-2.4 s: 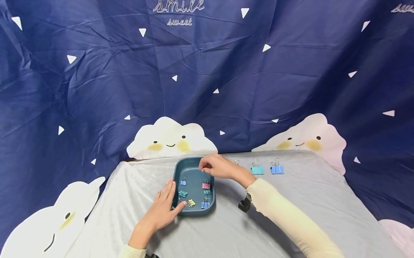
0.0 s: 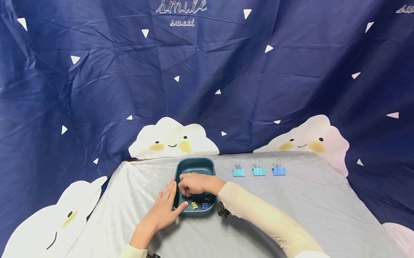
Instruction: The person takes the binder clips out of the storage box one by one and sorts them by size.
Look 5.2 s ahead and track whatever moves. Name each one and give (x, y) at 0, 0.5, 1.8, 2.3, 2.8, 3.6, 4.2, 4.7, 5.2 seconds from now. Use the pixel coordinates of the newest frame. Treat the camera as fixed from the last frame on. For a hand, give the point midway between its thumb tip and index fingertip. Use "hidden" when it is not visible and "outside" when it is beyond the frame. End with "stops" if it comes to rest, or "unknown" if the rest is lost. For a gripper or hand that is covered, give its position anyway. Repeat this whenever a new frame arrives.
medium teal binder clip: (187, 194) (189, 188) (200, 173) (208, 172) (216, 171) (229, 173) (238, 178) (241, 183) (242, 187)
right hand: (191, 194) (193, 186) (205, 170) (214, 169) (224, 169) (237, 172) (245, 177) (248, 182) (249, 186)

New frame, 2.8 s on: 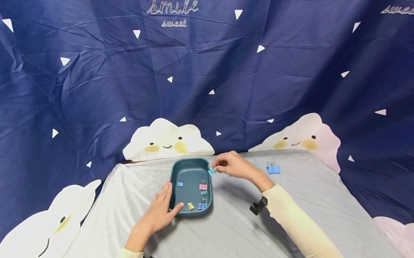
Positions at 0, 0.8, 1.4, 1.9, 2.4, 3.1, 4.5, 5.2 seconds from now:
medium teal binder clip: (211, 171) (224, 173) (233, 177) (236, 182) (237, 186) stops
right hand: (219, 169) (231, 172) (240, 177) (244, 181) (244, 185) (244, 183) (213, 173) (200, 184)

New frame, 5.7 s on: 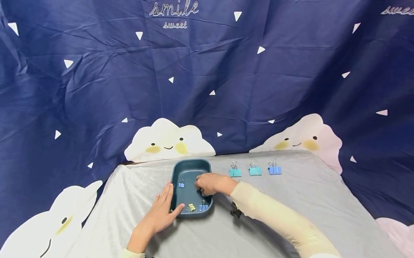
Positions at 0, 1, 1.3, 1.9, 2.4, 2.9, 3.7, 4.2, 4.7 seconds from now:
pink binder clip: hidden hidden (200, 188) (198, 183) (198, 179) (200, 174) (208, 168) (217, 167) (226, 168)
right hand: (206, 192) (203, 186) (202, 188) (202, 183) (201, 181) (205, 171) (215, 167) (225, 166) (234, 167)

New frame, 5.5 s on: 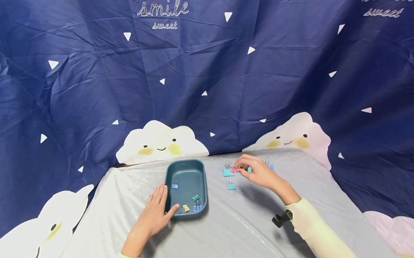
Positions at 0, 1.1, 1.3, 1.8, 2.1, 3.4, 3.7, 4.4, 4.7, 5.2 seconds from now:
pink binder clip: (234, 171) (248, 176) (252, 177) (255, 179) (253, 181) stops
right hand: (241, 169) (255, 175) (258, 177) (261, 179) (260, 181) (260, 183) (260, 183) (261, 180) (258, 179) (243, 178)

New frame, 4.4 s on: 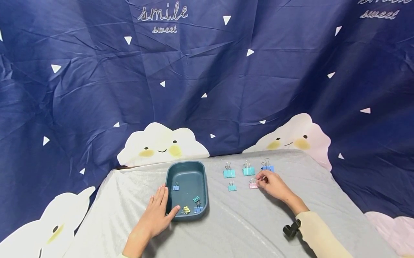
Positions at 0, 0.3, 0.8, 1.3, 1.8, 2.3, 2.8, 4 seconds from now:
medium blue binder clip: (198, 209) (198, 209) (198, 209) (198, 209) (198, 209) (198, 209) hidden (195, 200)
right hand: (262, 181) (258, 180) (243, 179) (223, 181) (205, 189) (194, 197) (197, 208) (199, 203)

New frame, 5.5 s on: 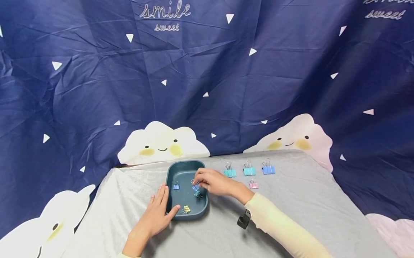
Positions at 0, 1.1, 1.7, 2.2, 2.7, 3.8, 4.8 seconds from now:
medium blue binder clip: (195, 187) (211, 177) (223, 173) (237, 171) (250, 170) (266, 173) (274, 181)
right hand: (201, 185) (217, 175) (230, 171) (244, 169) (255, 168) (273, 173) (281, 178)

